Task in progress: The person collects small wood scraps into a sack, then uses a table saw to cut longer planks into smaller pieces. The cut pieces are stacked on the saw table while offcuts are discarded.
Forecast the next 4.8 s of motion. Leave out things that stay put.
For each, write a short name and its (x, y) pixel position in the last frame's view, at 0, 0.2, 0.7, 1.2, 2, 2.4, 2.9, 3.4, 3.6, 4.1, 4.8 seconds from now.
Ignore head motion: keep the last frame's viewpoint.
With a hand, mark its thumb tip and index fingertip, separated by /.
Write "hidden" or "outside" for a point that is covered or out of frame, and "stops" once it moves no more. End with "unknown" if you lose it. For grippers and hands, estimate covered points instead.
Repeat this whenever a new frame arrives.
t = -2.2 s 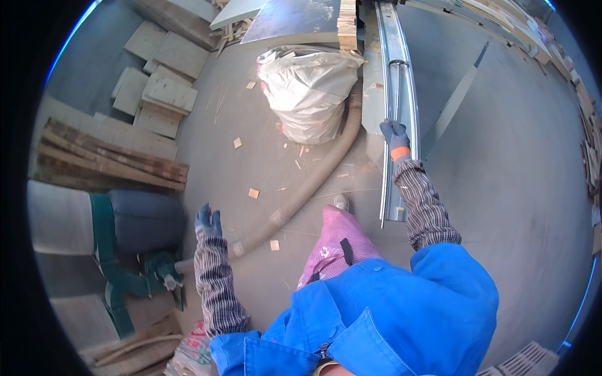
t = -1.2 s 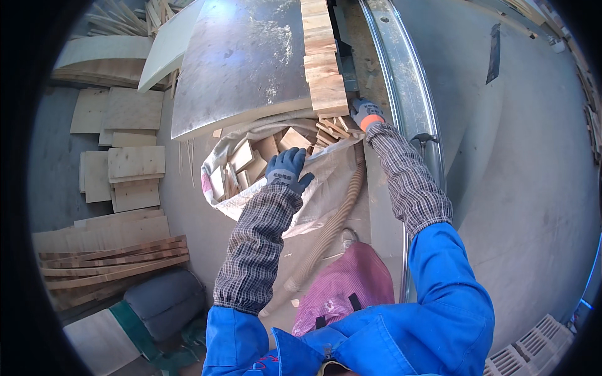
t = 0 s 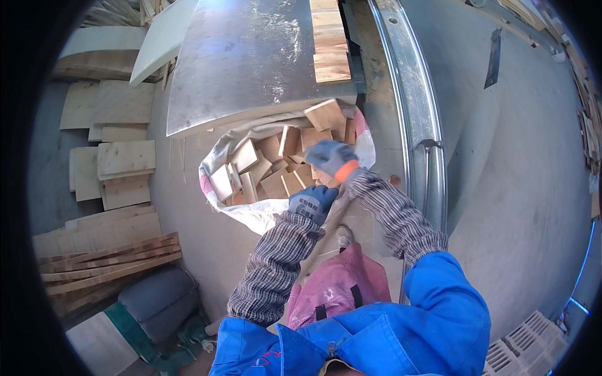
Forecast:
white woven sack of wood scraps: (284, 169) (282, 171) (283, 172) (288, 196) (289, 188) (286, 195) (278, 201) (276, 195) (277, 197) (281, 188) (301, 197)
left hand: (326, 202)/(333, 194) (328, 201)/(333, 194) (329, 219)/(332, 211) (310, 288)/(316, 275) (317, 279)/(323, 265) (322, 286)/(322, 279) (307, 280)/(310, 270) (312, 269)/(317, 256) (313, 268)/(319, 254) (314, 276)/(311, 256) (305, 336)/(300, 328)
right hand: (311, 159)/(310, 152) (347, 116)/(353, 109) (359, 125)/(373, 119) (371, 160)/(373, 149) (300, 152)/(321, 127) (290, 139)/(308, 112) (283, 197)/(291, 171) (280, 178)/(292, 149) (288, 174)/(290, 154) (342, 141)/(333, 123) (429, 345)/(422, 343)

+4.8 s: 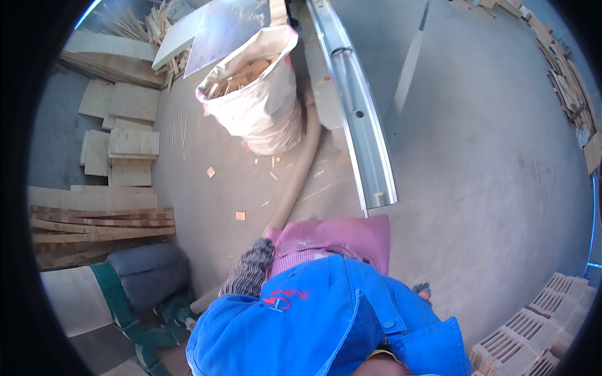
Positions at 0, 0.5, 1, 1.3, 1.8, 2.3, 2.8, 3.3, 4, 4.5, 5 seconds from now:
left hand: (273, 247)/(270, 242) (351, 259)/(345, 254) (427, 202)/(421, 198) (475, 130)/(470, 127) (490, 119)/(484, 118) (495, 65)/(490, 65) (502, 21)/(499, 19) outside outside outside outside
right hand: (428, 280)/(420, 282) (462, 264)/(455, 264) (498, 255)/(493, 256) (504, 244)/(498, 246) (538, 145)/(535, 147) (529, 113)/(528, 115) (519, 65)/(520, 67) (489, 18)/(489, 18) outside outside outside

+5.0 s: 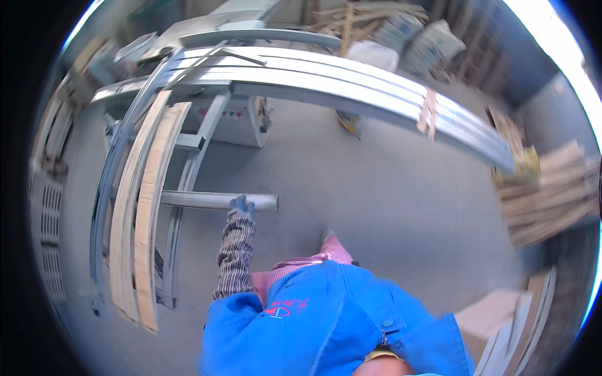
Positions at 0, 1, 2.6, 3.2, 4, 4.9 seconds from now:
thin wooden push stick: (241, 57) (241, 57) (238, 26) (160, 37) (167, 35) (155, 41)
reddish-brown wooden plank: (150, 211) (150, 211) (180, 93) (175, 83) (176, 81) (174, 78)
metal sliding saw table with crosscut fence: (277, 73) (252, 58) (224, 79) (213, 79) stops
left hand: (252, 203)/(244, 198) (252, 205)/(249, 215) (184, 91)/(177, 84) (195, 78)/(180, 77) (194, 78)/(178, 77) (189, 73)/(178, 75)
right hand: (384, 276)/(382, 279) (275, 76)/(278, 72) (265, 40)/(263, 41) (172, 33)/(165, 33) (181, 28)/(174, 30) (167, 36)/(160, 37)

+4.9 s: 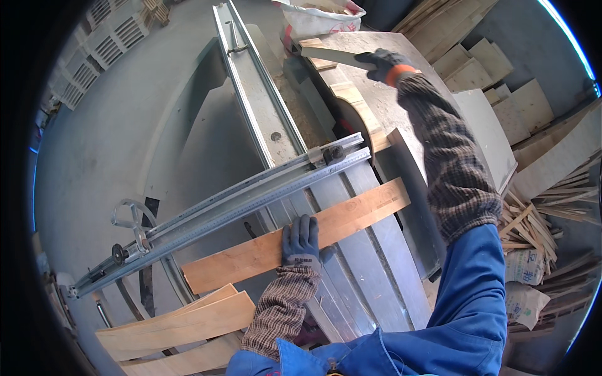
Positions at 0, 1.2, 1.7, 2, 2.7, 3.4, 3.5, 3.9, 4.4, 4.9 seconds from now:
thin wooden push stick: (342, 57) (403, 93) (437, 145) (429, 248) (417, 232) (415, 228) (416, 228) (414, 214) (419, 251) (421, 260)
reddish-brown wooden plank: (299, 238) (300, 238) (298, 233) (300, 210) (294, 197) (289, 195) (289, 195) (277, 201) stops
metal sliding saw table with crosscut fence: (354, 252) (354, 252) (354, 252) (354, 252) (356, 260) (358, 261) (360, 262) (360, 263) (362, 265) (356, 268)
small square wood block: hidden (382, 98) (443, 123) stops
left hand: (331, 241)/(313, 223) (325, 242)/(310, 216) (322, 240)/(306, 212) (324, 226)/(310, 199) (324, 211)/(310, 175) (325, 209)/(306, 170) (325, 209)/(306, 170) (326, 207)/(305, 168) (327, 208)/(306, 169) (289, 224)/(287, 205)
right hand: (370, 73)/(358, 57) (430, 109)/(417, 94) (444, 190)/(446, 171) (426, 284)/(423, 265) (416, 261)/(414, 245) (413, 258)/(411, 241) (414, 257)/(412, 241) (412, 242)/(411, 227) (414, 280)/(415, 264) (415, 290)/(417, 273)

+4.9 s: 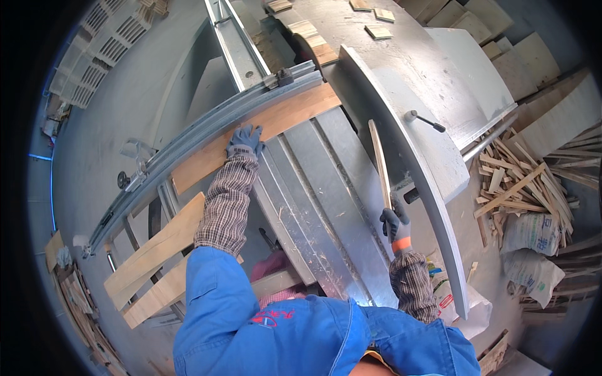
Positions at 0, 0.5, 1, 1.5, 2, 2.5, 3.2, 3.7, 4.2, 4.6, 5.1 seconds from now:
thin wooden push stick: (382, 169) (383, 169) (372, 144) (367, 137) (363, 130) (373, 154) (381, 173) (379, 152) (371, 143) (367, 136) (365, 125)
reddish-brown wooden plank: (252, 131) (275, 123) (277, 120) (272, 118) (268, 116) (260, 123) (266, 128) (289, 117) (285, 115) (283, 111) (271, 116)
metal sliding saw table with crosscut fence: (320, 183) (326, 182) (325, 180) (323, 175) (321, 170) (325, 174) (326, 185) (331, 183) (326, 178) (324, 170) (321, 164)
left hand: (259, 144)/(257, 128) (291, 130)/(295, 123) (297, 125)/(267, 96) unknown
right hand: (386, 210)/(390, 195) (385, 210)/(391, 194) (380, 183)/(383, 169) (375, 174)/(377, 162) (372, 167)/(374, 154) (378, 194)/(382, 180) (384, 217)/(389, 201) (384, 192)/(388, 177) (377, 184)/(381, 169) (372, 175)/(377, 161) (372, 159)/(376, 148)

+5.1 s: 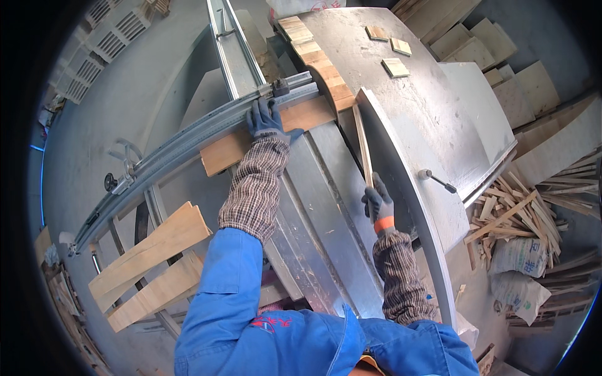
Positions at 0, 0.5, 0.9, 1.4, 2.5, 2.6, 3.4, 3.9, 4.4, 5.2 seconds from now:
thin wooden push stick: (365, 150) (371, 183) (374, 199) (374, 194) (368, 165) (367, 164) (381, 65) (296, 4) (290, 12) (321, 9)
reddish-brown wooden plank: (267, 132) (269, 135) (271, 136) (294, 134) (295, 124) (294, 124) (279, 159) (281, 165) stops
metal sliding saw table with crosscut fence: (316, 190) (318, 192) (321, 207) (323, 209) (319, 195) (319, 194) (319, 199) stops
small square wood block: (290, 23) (290, 23) (290, 23) (290, 23) (290, 23) (290, 23) (290, 23) (290, 23) (235, 10) (263, 8)
left hand: (299, 130)/(273, 102) (298, 141)/(277, 110) (270, 156)/(258, 133) (300, 148)/(293, 131) (302, 138)/(282, 108) (302, 137)/(281, 108) (300, 171)/(288, 147) (303, 177)/(290, 153) (304, 181)/(292, 155) (303, 177)/(289, 150)
right hand: (368, 188)/(373, 175) (372, 224)/(379, 208) (373, 242)/(379, 226) (374, 237)/(381, 220) (372, 208)/(376, 191) (371, 205)/(375, 189) (410, 119)/(415, 93) (312, 14)/(308, 0) (298, 21)/(297, 13) (334, 19)/(333, 9)

